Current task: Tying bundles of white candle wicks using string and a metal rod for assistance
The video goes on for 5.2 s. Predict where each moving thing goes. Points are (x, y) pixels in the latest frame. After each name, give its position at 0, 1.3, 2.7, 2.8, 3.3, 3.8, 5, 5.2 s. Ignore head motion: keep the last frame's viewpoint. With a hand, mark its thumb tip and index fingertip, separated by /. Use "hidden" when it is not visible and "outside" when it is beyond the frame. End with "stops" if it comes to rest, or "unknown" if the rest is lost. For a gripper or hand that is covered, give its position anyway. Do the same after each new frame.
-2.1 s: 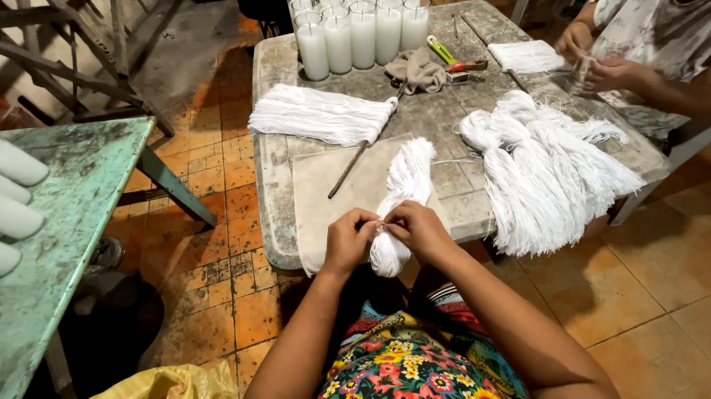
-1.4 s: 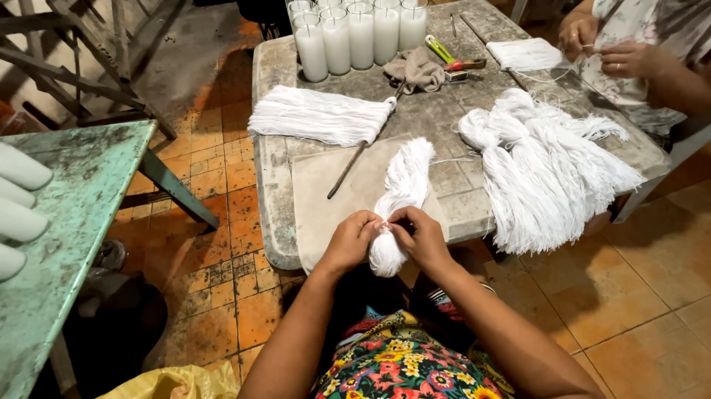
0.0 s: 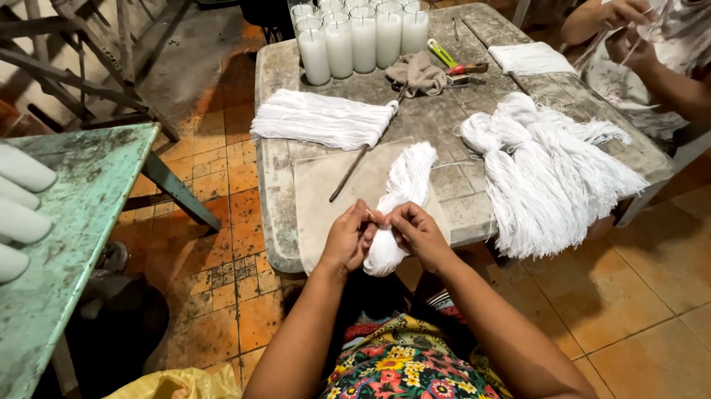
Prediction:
left hand: (363, 195)/(374, 215) (375, 212)/(377, 211) (376, 234)/(379, 238) (380, 231)/(382, 234) (378, 220)/(378, 219) (374, 220)/(376, 221) (374, 231)/(375, 230) (373, 230)/(375, 230)
right hand: (392, 217)/(391, 222) (377, 229)/(383, 215) (376, 225)/(377, 221) (376, 229)/(377, 224) (376, 229)/(378, 223) (378, 228)/(380, 224) (378, 235)/(381, 231) (377, 234)/(382, 231)

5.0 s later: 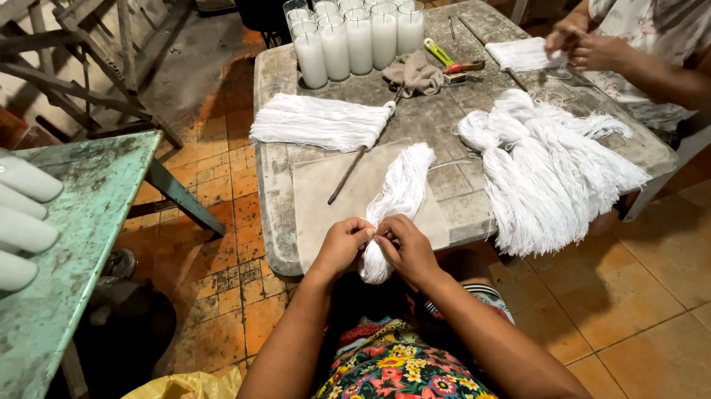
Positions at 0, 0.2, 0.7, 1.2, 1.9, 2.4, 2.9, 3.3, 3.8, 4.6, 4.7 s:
tied bundle of white wicks: (398, 203) (398, 203) (398, 203) (396, 203) (391, 186) (612, 166) (446, 241) (485, 176) (521, 171) (521, 164) (516, 162)
left hand: (373, 232)/(374, 232) (372, 231)/(374, 232) (372, 234)/(373, 233) (365, 228)/(364, 231) (339, 237)/(339, 227) (353, 231)/(356, 225) (426, 183)/(456, 191) (419, 169)/(411, 154) (411, 146)/(411, 143) (425, 159)/(425, 156) (420, 150)/(418, 150)
right hand: (376, 236)/(379, 233) (375, 236)/(379, 232) (379, 233)/(383, 232) (384, 239)/(388, 238) (404, 182)/(397, 168) (643, 126)/(590, 135) (449, 283)/(429, 259) (555, 186)/(541, 151) (447, 174)/(454, 148) (436, 185)/(444, 170) (438, 186)/(446, 170)

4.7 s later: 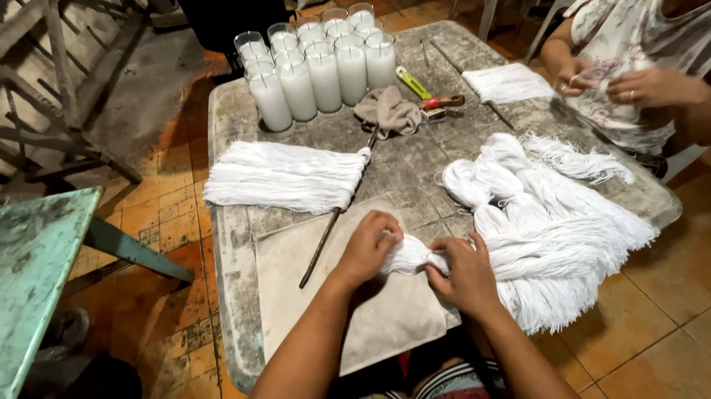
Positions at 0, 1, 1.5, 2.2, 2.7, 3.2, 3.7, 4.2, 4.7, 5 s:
single white wick strand: hidden (354, 317) (359, 292) (358, 297) (353, 301) (363, 301) (360, 306) (365, 304) (347, 304) (311, 329)
left hand: (401, 234)/(398, 233) (343, 286)/(342, 288) (279, 288)/(290, 306) (374, 326)/(371, 321) (288, 342)/(280, 325) (222, 366)/(221, 361) (267, 344)/(263, 346) (276, 324)/(268, 327) (233, 326)/(232, 310) (389, 319)/(394, 294)
right hand: (424, 269)/(432, 251) (357, 327)/(351, 306) (398, 273)/(397, 272) (424, 254)/(421, 258) (419, 254)/(416, 259) (461, 245)/(460, 251) (456, 246)/(457, 250) (458, 248)/(453, 252) (435, 291)/(446, 303) (390, 316)/(386, 314)

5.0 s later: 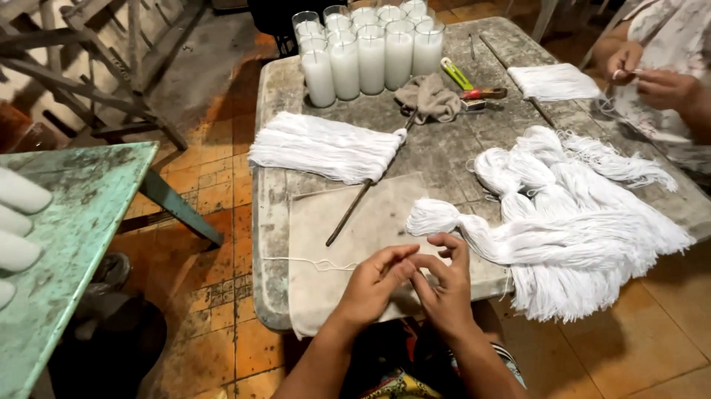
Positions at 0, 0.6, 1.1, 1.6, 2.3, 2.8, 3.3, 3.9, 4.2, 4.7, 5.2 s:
single white wick strand: (339, 266) (346, 279) (345, 275) (346, 277) (349, 277) (487, 282) (479, 241) (471, 203) (470, 206) (527, 226) (444, 261)
single white wick strand: hidden hidden hidden hidden hidden hidden hidden hidden (401, 182) (357, 238) (302, 307)
left hand: (411, 264)/(417, 247) (427, 290)/(432, 282) (413, 264)/(414, 259) (413, 271)/(413, 268) (418, 273)/(419, 268) (439, 298)/(442, 289) (423, 183)/(416, 186) (422, 184)/(418, 187) (370, 167)/(369, 170) (207, 188)/(209, 177) (413, 257)/(414, 247)
right hand: (411, 267)/(408, 264) (409, 272)/(395, 278) (427, 269)/(424, 269) (427, 267)/(430, 266) (443, 283)/(436, 267) (587, 255)/(594, 218) (460, 199)/(483, 169) (441, 223)/(456, 188) (446, 223)/(454, 195) (482, 208)/(503, 191) (413, 270)/(408, 268)

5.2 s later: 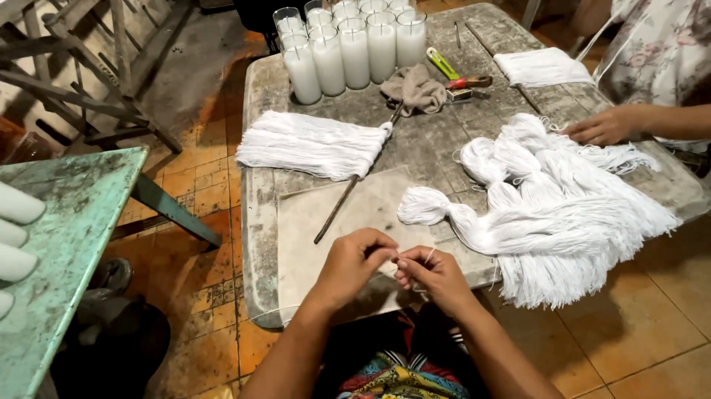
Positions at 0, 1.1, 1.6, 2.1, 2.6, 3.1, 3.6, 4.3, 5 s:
single white wick strand: (430, 255) (472, 270) (471, 272) (471, 274) (543, 226) (429, 271) (433, 272) (440, 273) (441, 269)
single white wick strand: (289, 307) (382, 246) (383, 245) (390, 245) (392, 236) (326, 256) (319, 262) (320, 282) (323, 282)
left hand: (396, 253)/(398, 243) (297, 255)/(296, 250) (312, 264)/(310, 267) (322, 273)/(316, 271) (286, 257)/(283, 251) (399, 271)/(403, 249) (399, 277)/(399, 274) (395, 275)/(396, 271) (394, 270)/(392, 274)
right hand: (400, 265)/(396, 263) (492, 217)/(486, 213) (490, 216)/(486, 218) (483, 218)/(482, 219) (510, 217)/(514, 221) (393, 269)/(388, 267) (405, 266)/(399, 272) (408, 266)/(407, 271) (413, 264)/(413, 272)

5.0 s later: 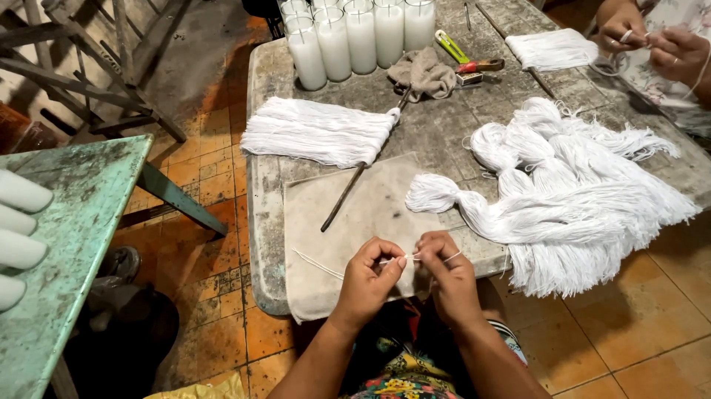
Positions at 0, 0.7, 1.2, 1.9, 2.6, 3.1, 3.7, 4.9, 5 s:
single white wick strand: (452, 257) (448, 283) (459, 233) (468, 191) (474, 190) hidden hidden (455, 271) (454, 270)
single white wick strand: (331, 270) (342, 270) (408, 228) (472, 189) (478, 188) hidden hidden (469, 256) (469, 254)
single white wick strand: hidden hidden hidden hidden (411, 158) (403, 188) (393, 229) (389, 238) (389, 237)
left hand: (404, 259)/(402, 262) (426, 271)/(427, 266) (405, 250)/(410, 250) (417, 163)/(415, 168) (380, 144)/(385, 153) (99, 170)/(101, 172) (350, 239)/(352, 232) (308, 243)/(306, 244) (306, 242)/(304, 245)
right hand: (423, 252)/(423, 260) (405, 312)/(401, 279) unknown

